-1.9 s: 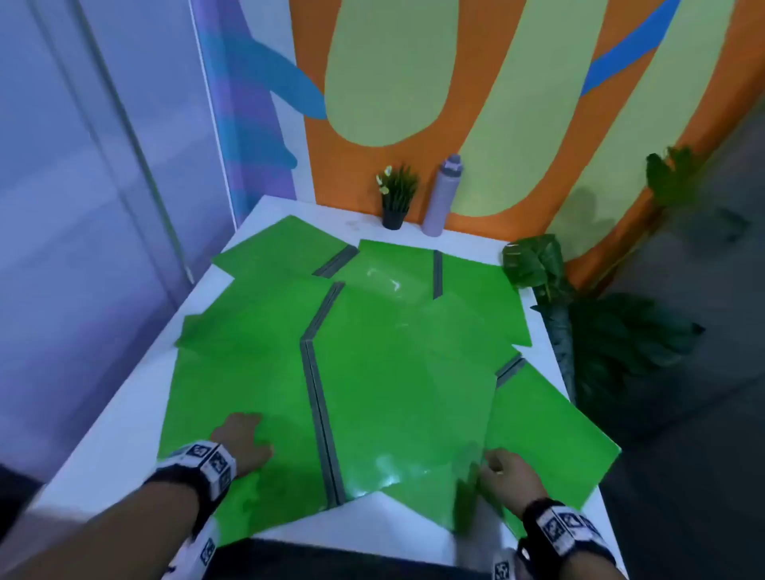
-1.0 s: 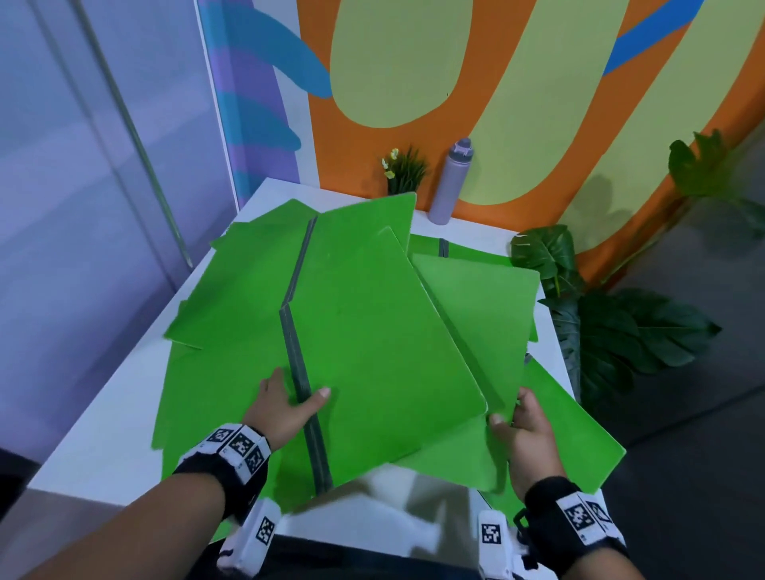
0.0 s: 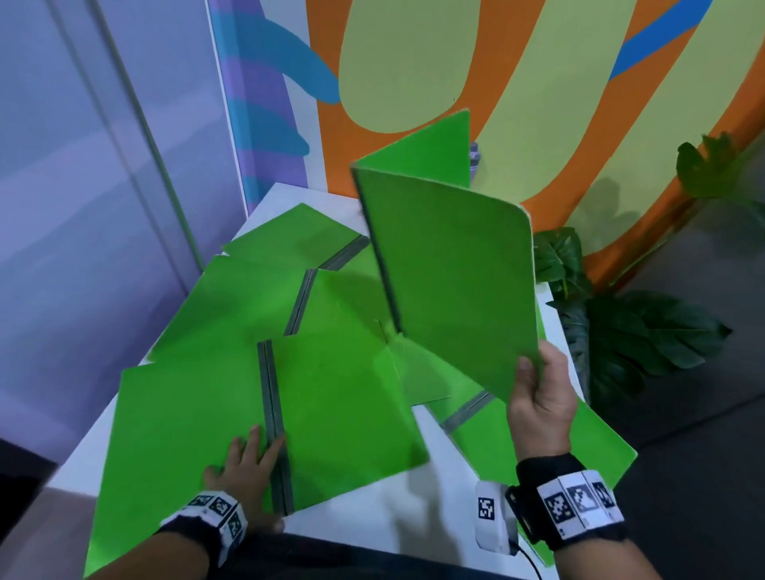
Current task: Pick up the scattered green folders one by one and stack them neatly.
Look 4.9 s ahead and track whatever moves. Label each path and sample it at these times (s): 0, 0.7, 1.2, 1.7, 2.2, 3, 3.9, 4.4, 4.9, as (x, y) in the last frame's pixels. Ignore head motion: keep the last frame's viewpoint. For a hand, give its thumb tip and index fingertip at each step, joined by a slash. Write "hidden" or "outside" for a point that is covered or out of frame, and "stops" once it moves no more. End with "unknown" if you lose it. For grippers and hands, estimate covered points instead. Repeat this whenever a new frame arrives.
green folder with grey spine: (445, 263) (416, 426) (416, 416) (436, 341) hidden hidden hidden hidden hidden
green folder with grey spine: (274, 421) (257, 421) (258, 402) (304, 296) (405, 359) (416, 405) (429, 349) hidden hidden
green folder with grey spine: (299, 309) (299, 309) (299, 309) (299, 309) (299, 309) (286, 390) (329, 292) (374, 382) (331, 386)
green folder with grey spine: (480, 413) (480, 413) (480, 413) (480, 413) (480, 413) (480, 413) (480, 413) (480, 413) (503, 383)
left hand: (285, 526)/(283, 431) (271, 459)/(235, 432) (257, 426)/(248, 429) (250, 327)/(241, 291) (340, 369)/(343, 340) (292, 418)/(271, 420) (289, 311)/(297, 305) (323, 391)/(311, 358) (279, 403)/(264, 374)
right hand: (525, 356)/(526, 338) (483, 448)/(491, 414) (486, 438)/(492, 406) (491, 393)/(513, 363) (460, 408)/(481, 370) (477, 428)/(491, 391) (479, 382)/(485, 382) (435, 402)/(454, 368) (466, 444)/(459, 444)

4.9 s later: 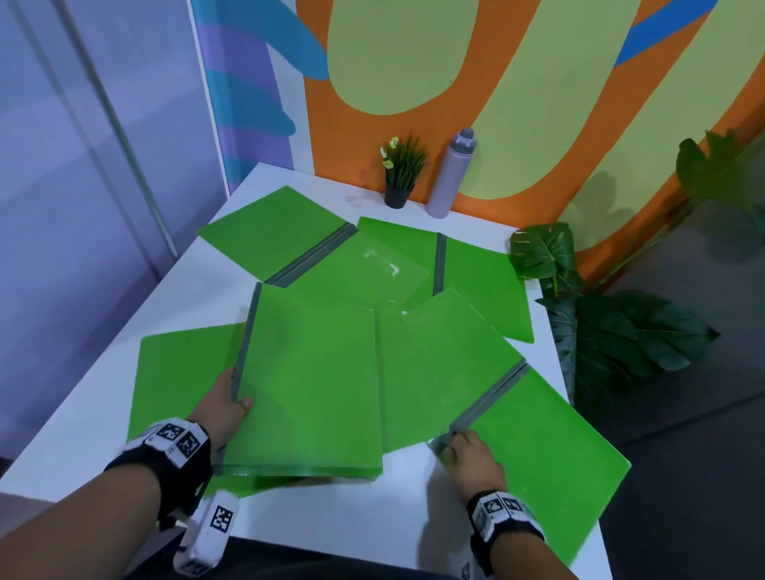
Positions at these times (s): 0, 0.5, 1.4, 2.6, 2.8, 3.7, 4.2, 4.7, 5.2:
green folder with grey spine: (308, 385) (300, 413) (305, 419) (287, 447) (277, 472) hidden hidden hidden hidden
green folder with grey spine: (488, 403) (502, 426) (515, 435) (328, 421) (316, 431) (344, 427) (390, 438) (396, 425) (415, 408)
green folder with grey spine: (191, 377) (191, 377) (191, 377) (191, 377) (191, 377) (191, 377) (244, 433) (213, 438) (228, 365)
left hand: (250, 403)/(236, 371) (235, 434)/(222, 411) (240, 441)/(226, 416) (266, 393)/(252, 405) (277, 404)/(250, 418) (311, 388)/(314, 372) (262, 433)/(227, 424) (238, 440)/(202, 441) (221, 354)/(221, 361)
right hand: (448, 447)/(441, 446) (459, 438)/(480, 441) (479, 430)/(476, 440) (323, 435)/(341, 425) (365, 448)/(350, 428) (437, 402)/(442, 397) (469, 420)/(473, 409) (468, 412)/(472, 400) (484, 406)/(490, 394)

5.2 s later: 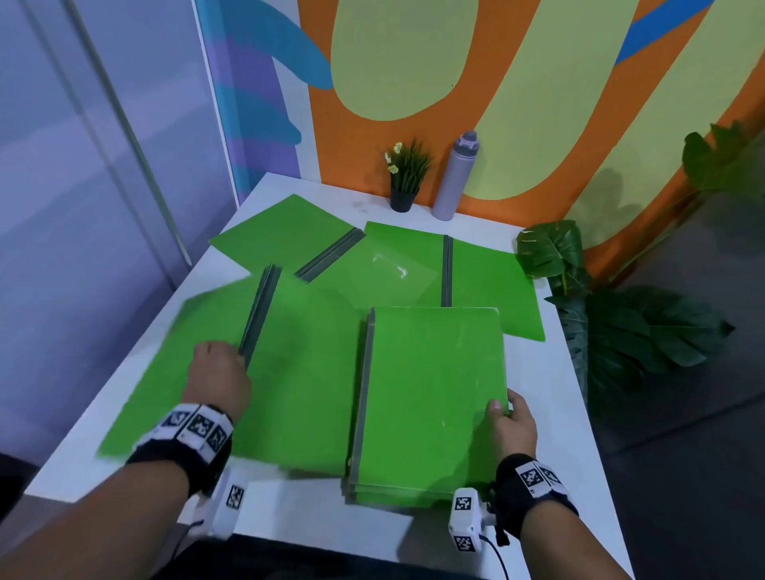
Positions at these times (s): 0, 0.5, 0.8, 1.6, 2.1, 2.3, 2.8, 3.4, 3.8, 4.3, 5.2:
green folder with grey spine: (249, 365) (345, 377) (329, 369) (273, 309) (282, 337) (293, 378) (372, 424) (401, 442) (416, 410) hidden hidden
green folder with grey spine: (325, 259) (325, 259) (325, 259) (333, 245) (385, 343) (402, 393) (285, 385) (308, 383) (285, 323) (335, 409) (318, 418)
green folder with grey spine: (448, 274) (448, 274) (448, 274) (433, 270) (430, 328) (442, 366) (468, 383) (468, 383) (468, 383) (468, 383) (434, 368)
left hand: (237, 358)/(237, 365) (258, 374)/(262, 370) (292, 400)/(270, 385) (228, 350)/(215, 340) (245, 362)/(234, 356) (259, 385)/(249, 376) (337, 412)/(326, 398) (279, 428)/(268, 426) (225, 329)/(222, 335) (237, 416)/(244, 404) (267, 440)/(235, 436)
right hand: (496, 404)/(501, 392) (442, 389)/(438, 391) (405, 382)/(412, 365) (385, 317)/(395, 304) (396, 418)/(395, 389) (412, 460)/(408, 433) (441, 424)/(465, 418) (472, 446)/(495, 435) (481, 423)/(503, 411) (443, 407)/(446, 402) (462, 423)/(468, 418)

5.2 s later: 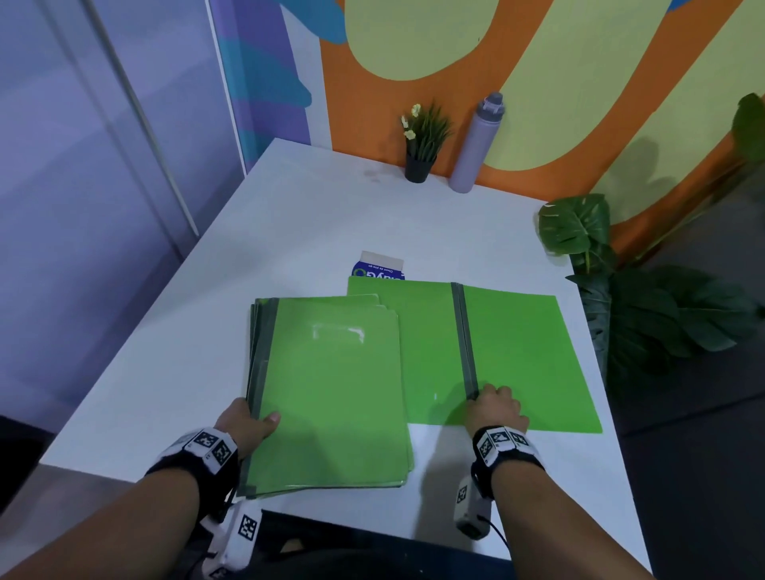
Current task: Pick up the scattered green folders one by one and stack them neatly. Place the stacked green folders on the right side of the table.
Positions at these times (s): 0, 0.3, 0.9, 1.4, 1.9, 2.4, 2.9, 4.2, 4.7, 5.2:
green folder with grey spine: (331, 395) (333, 391) (329, 380) (296, 416) hidden hidden hidden hidden hidden hidden
green folder with grey spine: (466, 353) (463, 353) (437, 288) (322, 348) (310, 385) (319, 395) hidden (317, 369) (338, 360) (320, 291)
left hand: (279, 416)/(247, 411) (281, 414)/(248, 410) (267, 409)/(260, 425) (269, 416)/(267, 425) (292, 401)/(263, 406) (293, 363)/(299, 333) (304, 361)/(292, 279) (315, 303)/(301, 268) (327, 311)/(306, 273) (268, 249)/(254, 233)
right hand: (478, 403)/(484, 399) (454, 405)/(471, 398) (505, 316)/(507, 311) (353, 412)/(358, 399) (365, 461)/(332, 450) (445, 337)/(458, 298) (444, 364)/(461, 304) (384, 289)/(370, 261) (479, 276)/(475, 267) (455, 342)/(448, 341)

